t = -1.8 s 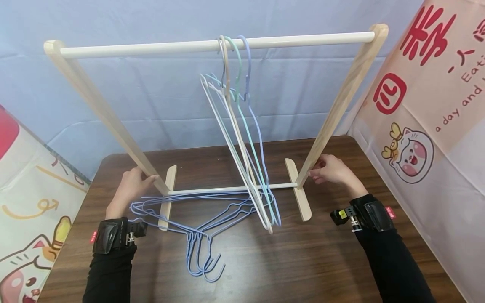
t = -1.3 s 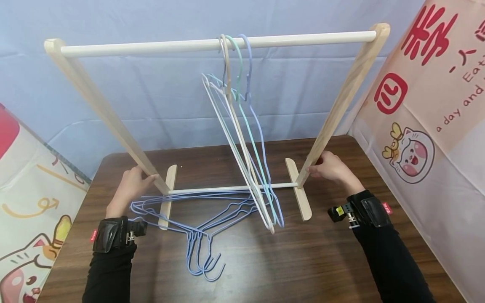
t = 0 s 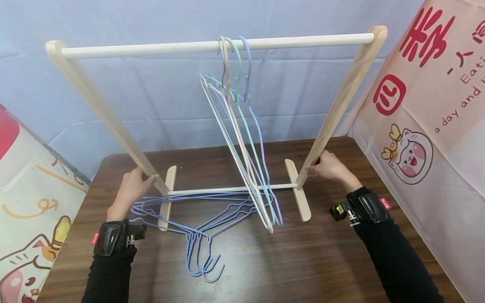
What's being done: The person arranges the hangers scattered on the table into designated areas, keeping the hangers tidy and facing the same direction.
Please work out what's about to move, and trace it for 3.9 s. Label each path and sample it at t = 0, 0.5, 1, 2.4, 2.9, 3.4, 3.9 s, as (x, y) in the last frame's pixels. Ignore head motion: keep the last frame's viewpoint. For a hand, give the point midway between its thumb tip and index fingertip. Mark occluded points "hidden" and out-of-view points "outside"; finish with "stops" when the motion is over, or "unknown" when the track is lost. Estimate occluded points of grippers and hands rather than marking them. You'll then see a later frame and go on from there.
left hand: (160, 174) (167, 190) (184, 202) (202, 231) stops

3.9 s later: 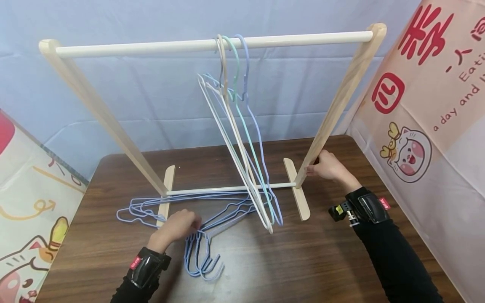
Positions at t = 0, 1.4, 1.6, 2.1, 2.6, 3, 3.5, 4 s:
blue wire hanger: (196, 216) (188, 208) (188, 205) (182, 199) (180, 201) (174, 196) (170, 190) (171, 187)
left hand: (201, 229) (190, 207) (189, 206) (183, 200) (177, 198) (168, 194) (162, 189) (162, 188)

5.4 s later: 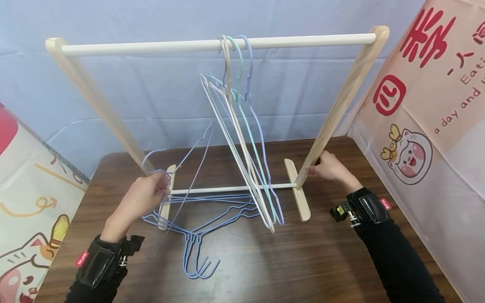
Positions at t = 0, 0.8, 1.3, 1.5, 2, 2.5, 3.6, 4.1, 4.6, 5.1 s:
blue wire hanger: (177, 182) (176, 180) (171, 179) (172, 179) (174, 176) (172, 168) (167, 146) (166, 139) (174, 130) (181, 124)
left hand: (174, 188) (174, 189) (175, 187) (175, 187) (178, 183) (177, 175) (172, 158) (170, 149) (173, 142) (175, 137)

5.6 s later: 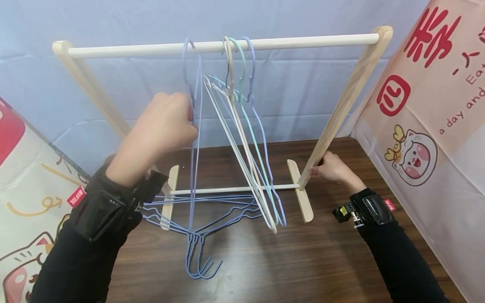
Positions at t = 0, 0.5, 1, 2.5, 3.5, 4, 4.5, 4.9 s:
blue wire hanger: (196, 120) (201, 118) (206, 118) (214, 123) (224, 138) stops
left hand: (187, 127) (197, 129) (203, 130) (211, 125) (209, 128) (198, 143) (187, 163) (188, 182)

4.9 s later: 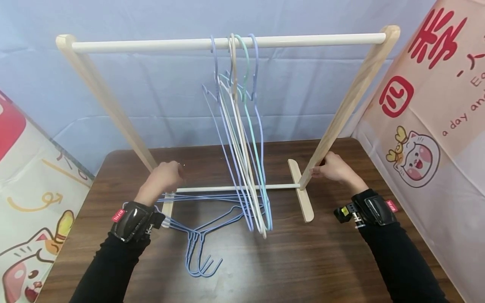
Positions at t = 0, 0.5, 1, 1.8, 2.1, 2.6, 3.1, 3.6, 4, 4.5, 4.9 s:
blue wire hanger: (197, 215) (197, 215) (197, 215) (199, 214) (199, 215) (199, 212) (199, 208) (199, 202) (198, 199) (195, 199) (191, 198)
left hand: (189, 181) (192, 205) (195, 223) (195, 230) (194, 228) (192, 222) (198, 216) (198, 207) (197, 201) (192, 201) (185, 198)

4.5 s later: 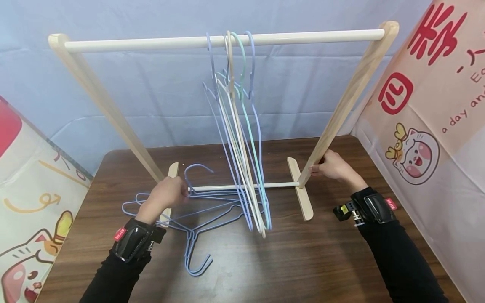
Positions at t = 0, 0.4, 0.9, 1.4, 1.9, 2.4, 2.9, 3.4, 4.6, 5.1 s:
blue wire hanger: (192, 199) (188, 198) (184, 193) (181, 187) (181, 184) (179, 182) (178, 178) (177, 176) (177, 142) (178, 136)
left hand: (191, 200) (183, 198) (180, 191) (179, 185) (177, 181) (178, 182) (177, 182) (177, 183) (177, 151) (176, 145)

